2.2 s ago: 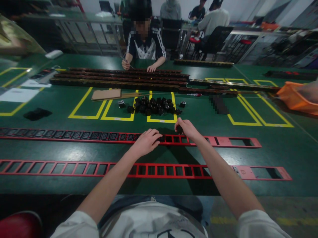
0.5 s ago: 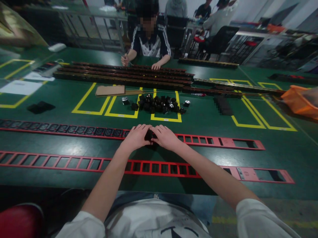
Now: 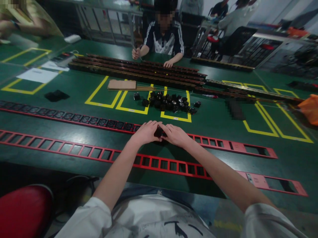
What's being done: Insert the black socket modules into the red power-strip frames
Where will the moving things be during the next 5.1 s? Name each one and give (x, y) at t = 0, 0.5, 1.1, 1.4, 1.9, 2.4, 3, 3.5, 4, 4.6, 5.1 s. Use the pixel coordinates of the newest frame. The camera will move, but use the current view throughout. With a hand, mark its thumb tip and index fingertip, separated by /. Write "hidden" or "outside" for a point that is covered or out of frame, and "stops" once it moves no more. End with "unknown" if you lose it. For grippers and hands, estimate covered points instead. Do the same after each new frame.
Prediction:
black socket module: (160, 132) (166, 131) (168, 131) (169, 133) (169, 133) (170, 132) (165, 132) (165, 134) (163, 133) (166, 133) (166, 134)
left hand: (160, 139)/(162, 124) (165, 133)/(164, 129) (165, 132)/(167, 131) (165, 133)/(167, 132) (164, 133)/(169, 131) (164, 133)/(169, 130) (163, 135)/(166, 126) (165, 137)/(165, 131) (165, 138)/(164, 131) (163, 134)/(166, 131) (163, 135)/(165, 133)
right hand: (162, 136)/(158, 125) (169, 136)/(165, 125) (169, 136)/(166, 121) (168, 141)/(166, 123) (171, 141)/(170, 129) (175, 132)/(176, 132) (171, 135)/(173, 131) (169, 136)/(172, 132) stops

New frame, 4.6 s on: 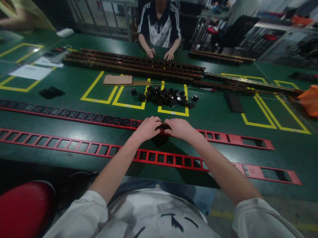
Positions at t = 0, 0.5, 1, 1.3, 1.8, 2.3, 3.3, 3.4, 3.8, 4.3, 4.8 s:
black socket module: hidden hidden hidden (186, 123) (189, 117) (182, 117) (174, 128) stops
right hand: (166, 130)/(167, 126) (166, 130)/(167, 127) (169, 124)/(169, 122) (186, 111)/(184, 117) (186, 114)/(189, 112) (178, 121)/(177, 113) (171, 133)/(172, 125) stops

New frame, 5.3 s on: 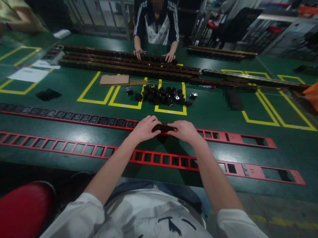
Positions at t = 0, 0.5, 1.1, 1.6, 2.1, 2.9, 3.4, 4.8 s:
black socket module: hidden hidden (196, 123) (192, 113) (199, 113) (190, 111) (174, 107) (174, 107)
black socket module: (188, 103) (188, 103) (188, 103) (188, 103) (188, 103) (188, 103) (188, 103) (191, 112)
right hand: (168, 132)/(166, 126) (171, 126)/(169, 123) (202, 112)/(199, 109) (197, 111)/(196, 106) (211, 103)/(197, 110) (196, 111)/(196, 111) (202, 109)/(198, 108) (186, 115)/(188, 109)

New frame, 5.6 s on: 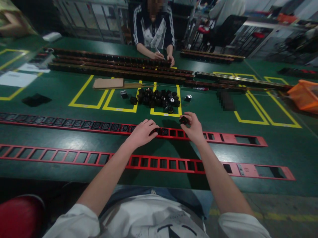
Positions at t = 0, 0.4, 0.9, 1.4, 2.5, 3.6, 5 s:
black socket module: (184, 120) (182, 122) (185, 127) (180, 128) (178, 131) stops
right hand: (181, 125)/(183, 115) (178, 126)/(178, 119) (176, 127)/(186, 125) (172, 132)/(175, 126) (173, 135)/(173, 128) stops

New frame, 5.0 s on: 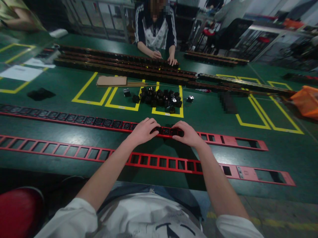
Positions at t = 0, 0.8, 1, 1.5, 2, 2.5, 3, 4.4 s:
black socket module: (170, 109) (170, 109) (170, 109) (170, 109) (170, 109) (170, 109) (170, 109) (195, 114)
right hand: (172, 137)/(172, 130) (173, 134)/(174, 131) (173, 135)/(174, 131) (181, 122)/(192, 133) (168, 119)/(179, 131) (161, 122)/(173, 131) (160, 117)/(169, 128) (192, 119)/(195, 109)

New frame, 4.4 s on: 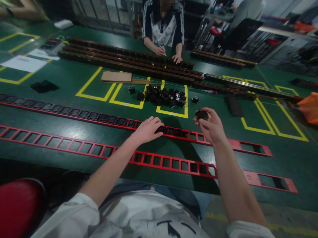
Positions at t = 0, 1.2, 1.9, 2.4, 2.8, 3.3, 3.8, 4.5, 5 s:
black socket module: (202, 115) (197, 124) (191, 133) stops
right hand: (198, 120)/(202, 110) (190, 128)/(195, 118) (185, 135)/(186, 130) stops

